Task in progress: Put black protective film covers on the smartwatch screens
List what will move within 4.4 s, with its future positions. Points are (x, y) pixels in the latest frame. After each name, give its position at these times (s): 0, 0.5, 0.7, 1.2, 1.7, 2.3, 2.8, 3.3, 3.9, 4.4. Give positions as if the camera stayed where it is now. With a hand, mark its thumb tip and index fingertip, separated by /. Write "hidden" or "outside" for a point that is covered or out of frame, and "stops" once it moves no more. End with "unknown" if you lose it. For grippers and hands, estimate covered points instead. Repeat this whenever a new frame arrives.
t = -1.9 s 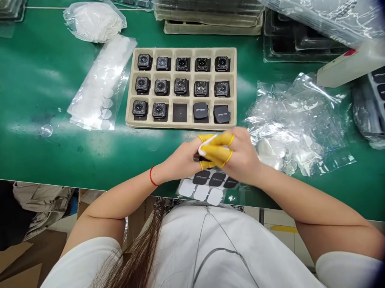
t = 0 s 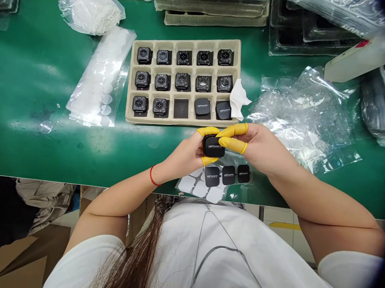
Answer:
black smartwatch: (212, 146) (211, 146) (211, 145) (197, 105) (181, 107) stops
black smartwatch: (182, 81) (182, 81) (182, 81) (182, 81) (182, 82) (209, 148) (208, 140) (205, 140) (183, 116) (187, 117)
white wiping cloth: (239, 98) (239, 98) (239, 98) (239, 98) (239, 98) (239, 98) (237, 94) (215, 130) (272, 156) (272, 156)
clear backing sheet of film covers: (211, 181) (211, 181) (211, 181) (211, 181) (211, 181) (211, 181) (211, 181) (211, 181) (215, 158) (215, 160)
black protective film cover: (214, 146) (212, 145) (211, 144) (197, 104) (181, 105) stops
black protective film cover: (244, 173) (244, 173) (244, 173) (244, 173) (244, 173) (244, 173) (244, 173) (244, 173) (239, 126) (246, 125)
left hand: (219, 159)/(219, 135) (218, 159)/(217, 135) (220, 158)/(216, 133) (217, 158)/(216, 137) (207, 152)/(215, 138) (223, 163)/(220, 124) (217, 154)/(212, 130) (217, 157)/(215, 131) (200, 130)/(182, 93) (205, 132)/(191, 102)
right hand: (216, 141)/(215, 141) (215, 141)/(214, 142) (218, 139)/(214, 136) (196, 95)/(191, 96) (179, 85)/(182, 79) (216, 146)/(210, 144) (237, 103)/(237, 96) (208, 142)/(204, 147) (238, 119)/(234, 113) (250, 118)/(251, 116)

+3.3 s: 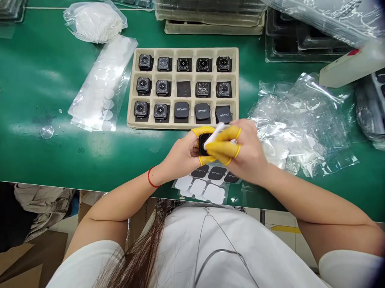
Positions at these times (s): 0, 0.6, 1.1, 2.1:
black smartwatch: (206, 144) (184, 122) (188, 122) (212, 150)
white wiping cloth: (215, 134) (271, 160) (271, 160) hidden
clear backing sheet of film covers: (208, 181) (216, 163) (216, 164) (208, 181)
black protective film cover: (232, 177) (239, 131) (245, 130) (213, 150)
left hand: (217, 161)/(215, 135) (201, 136)/(183, 100) (205, 137)/(192, 108) (217, 162)/(220, 137)
right hand: (209, 147)/(204, 151) (237, 124)/(234, 118) (249, 123)/(249, 121) (217, 142)/(216, 140)

